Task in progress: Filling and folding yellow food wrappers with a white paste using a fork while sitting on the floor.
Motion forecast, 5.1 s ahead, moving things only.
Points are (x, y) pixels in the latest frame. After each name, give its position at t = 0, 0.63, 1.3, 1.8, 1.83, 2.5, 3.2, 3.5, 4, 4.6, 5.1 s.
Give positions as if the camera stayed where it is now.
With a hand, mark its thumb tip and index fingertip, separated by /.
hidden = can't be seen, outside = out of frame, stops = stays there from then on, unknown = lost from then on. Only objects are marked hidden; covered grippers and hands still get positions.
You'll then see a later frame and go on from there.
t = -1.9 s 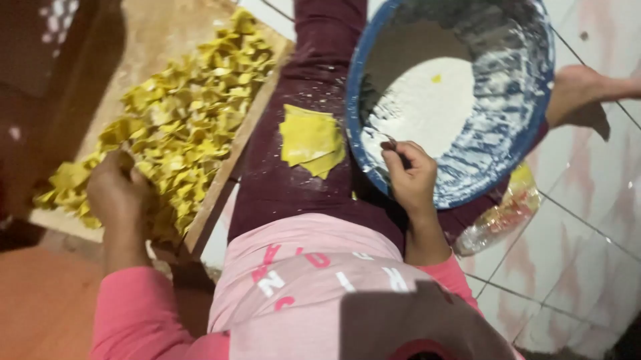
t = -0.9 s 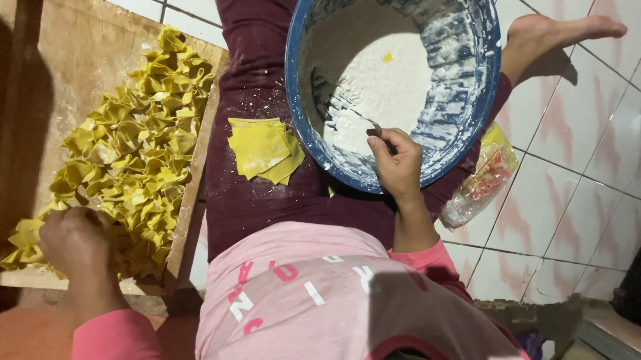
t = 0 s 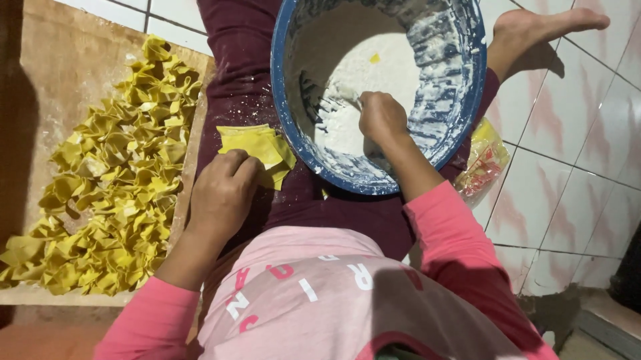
metal fork: (350, 96) (330, 100) (308, 140) (312, 146) (313, 147) (319, 138) (298, 158) (293, 155) (324, 132) (300, 143) (304, 130)
yellow food wrapper: (252, 148) (231, 150) (283, 131) (292, 137) (294, 138) (297, 153) (296, 168) (298, 168) (303, 155) (303, 158) (246, 153)
left hand: (260, 163)/(256, 164) (220, 149)/(220, 138) (256, 120)/(278, 116) (267, 130)/(287, 120) (270, 130)/(290, 121) (281, 156)/(296, 132) (299, 169)/(296, 146) (301, 167)/(298, 145) (290, 155)/(295, 142) (299, 164)/(308, 158) (255, 159)/(252, 144)
right hand: (369, 109)/(364, 108) (347, 103)/(340, 100) (324, 149)/(319, 142) (315, 150)/(314, 139) (316, 148)/(314, 139) (319, 141)/(317, 143) (312, 152)/(305, 153) (314, 148)/(303, 151) (325, 148)/(322, 159) (309, 152)/(311, 145) (309, 145)/(304, 136)

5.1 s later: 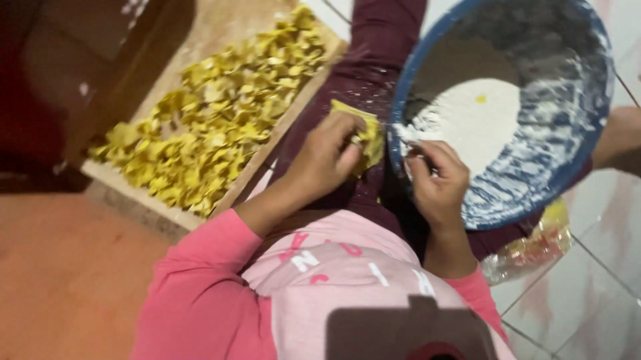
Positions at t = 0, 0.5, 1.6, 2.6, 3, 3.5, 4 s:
metal fork: (411, 139) (411, 128) (429, 135) (446, 147) (451, 136) (452, 117) (418, 146)
yellow food wrapper: (359, 138) (148, 124) hidden hidden hidden hidden hidden
yellow food wrapper: (365, 130) (365, 130) (365, 130) (373, 157) (360, 147) (381, 134) (396, 137)
left hand: (358, 147)/(365, 132) (161, 126)/(152, 124) (316, 148)/(318, 147) (360, 158)/(357, 161) (339, 124)/(344, 128) (374, 119)/(387, 111) (376, 115)/(392, 120)
right hand: (409, 154)/(409, 144) (410, 143)/(409, 142) (436, 153)/(431, 150) (462, 160)/(458, 158) (470, 151)/(466, 148) (463, 139)/(459, 131) (431, 165)/(434, 155)

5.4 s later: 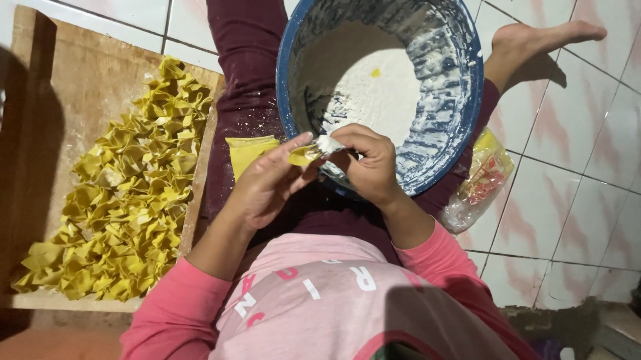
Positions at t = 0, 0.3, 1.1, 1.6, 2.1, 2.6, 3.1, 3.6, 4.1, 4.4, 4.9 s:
metal fork: (327, 146) (319, 162) (331, 140) (314, 133) (300, 143) (330, 133) (333, 129) (332, 125) (346, 125) (365, 117) (349, 105)
yellow food wrapper: (303, 156) (306, 158) (311, 156) (313, 153) (306, 154) (238, 148) (110, 170) (59, 166) hidden hidden hidden
yellow food wrapper: (250, 155) (250, 155) (250, 155) (250, 155) (250, 155) (250, 155) (250, 155) (250, 155) (250, 155) (263, 153) (264, 161)
left hand: (290, 154)/(307, 138) (306, 161)/(313, 146) (299, 157)/(303, 145) (309, 160)/(310, 145) (311, 166)/(308, 142) (247, 154)/(241, 148) (124, 159)/(119, 160) (54, 172)/(56, 167) (248, 172)/(245, 163) (288, 182)/(287, 180) (243, 156)/(247, 159)
right hand: (323, 146)/(324, 150) (316, 157)/(317, 157) (333, 148)/(325, 151) (307, 164)/(317, 151) (318, 157)/(310, 153) (337, 141)/(334, 132) (336, 138)/(334, 130) (336, 137)/(334, 129) (359, 135)/(354, 129) (380, 129)/(379, 127) (364, 116)/(362, 114)

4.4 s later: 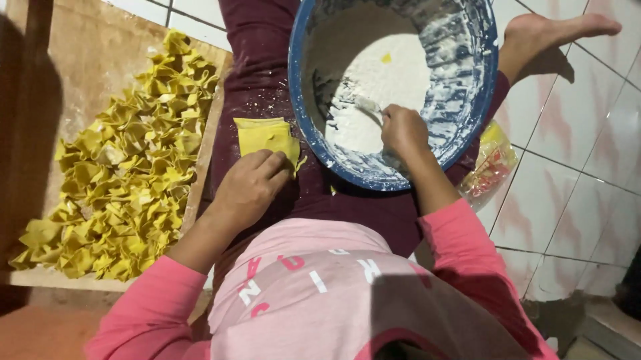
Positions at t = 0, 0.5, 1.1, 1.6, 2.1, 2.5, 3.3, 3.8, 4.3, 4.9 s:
metal fork: (370, 107) (354, 93) (349, 100) (354, 98) (333, 128) (360, 104) (331, 115) (339, 128) (335, 135) (341, 147)
yellow food wrapper: (266, 141) (267, 149) (267, 142) (271, 125) (314, 120) (287, 107) (308, 112) (326, 127) (342, 157) (340, 149)
left hand: (290, 172)/(289, 169) (244, 143)/(248, 146) (246, 144)/(250, 135) (246, 125)/(259, 120) (276, 104)/(298, 100) (248, 89)/(267, 94) (270, 98)/(293, 97) (291, 104)/(317, 104) (323, 141)/(337, 159) (329, 152)/(332, 133)
right hand: (385, 120)/(384, 118) (369, 106)/(367, 103) (361, 109)/(359, 108) (369, 115)/(362, 111) (352, 142)/(348, 131) (379, 118)/(374, 114) (351, 133)/(346, 120) (343, 139)/(346, 118) (338, 149)/(344, 127) (344, 143)/(344, 142)

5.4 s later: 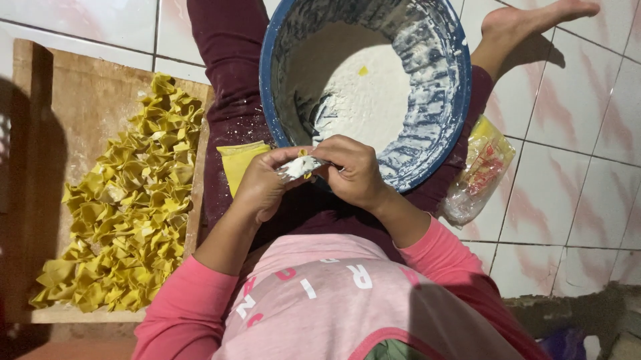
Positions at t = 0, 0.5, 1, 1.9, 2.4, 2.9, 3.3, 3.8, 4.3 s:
metal fork: (302, 167) (333, 130) (323, 132) (294, 147) (314, 135) (318, 135) (327, 128) (346, 99) (325, 127)
yellow food wrapper: (306, 166) (314, 161) (311, 158) (283, 165) (64, 208) (43, 211) (61, 223) stops
left hand: (308, 170)/(307, 151) (306, 160)/(308, 148) (308, 161)/(305, 147) (290, 167)/(288, 150) (76, 204)/(68, 202) (45, 214)/(21, 208) (250, 185)/(251, 177) (261, 184)/(259, 186) (257, 178)/(258, 177)
right hand: (323, 158)/(309, 159) (331, 149)/(328, 155) (324, 150)/(321, 152) (305, 161)/(302, 150) (322, 146)/(318, 139) (323, 150)/(322, 142) (342, 140)/(337, 134) (365, 112)/(362, 108) (337, 135)/(334, 136)

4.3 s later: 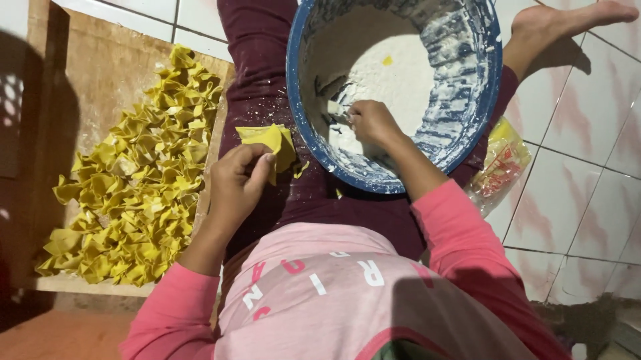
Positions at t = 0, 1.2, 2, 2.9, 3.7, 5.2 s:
metal fork: (340, 111) (332, 104) (332, 106) (331, 105) (332, 119) (343, 138)
yellow food wrapper: (266, 145) (304, 131) (303, 129) (251, 129) (298, 116) (317, 121)
yellow food wrapper: hidden (307, 133) (306, 130) (299, 131) (255, 126) (255, 126)
left hand: (271, 158)/(273, 157) (312, 139)/(312, 137) (318, 142)/(319, 144) (225, 124)/(234, 122) (276, 113)/(286, 99) (292, 107)/(309, 91)
right hand: (353, 120)/(349, 121) (318, 136)/(329, 123) (326, 136)/(332, 122) (327, 134)/(331, 119) (351, 137)/(344, 124) (365, 151)/(359, 149)

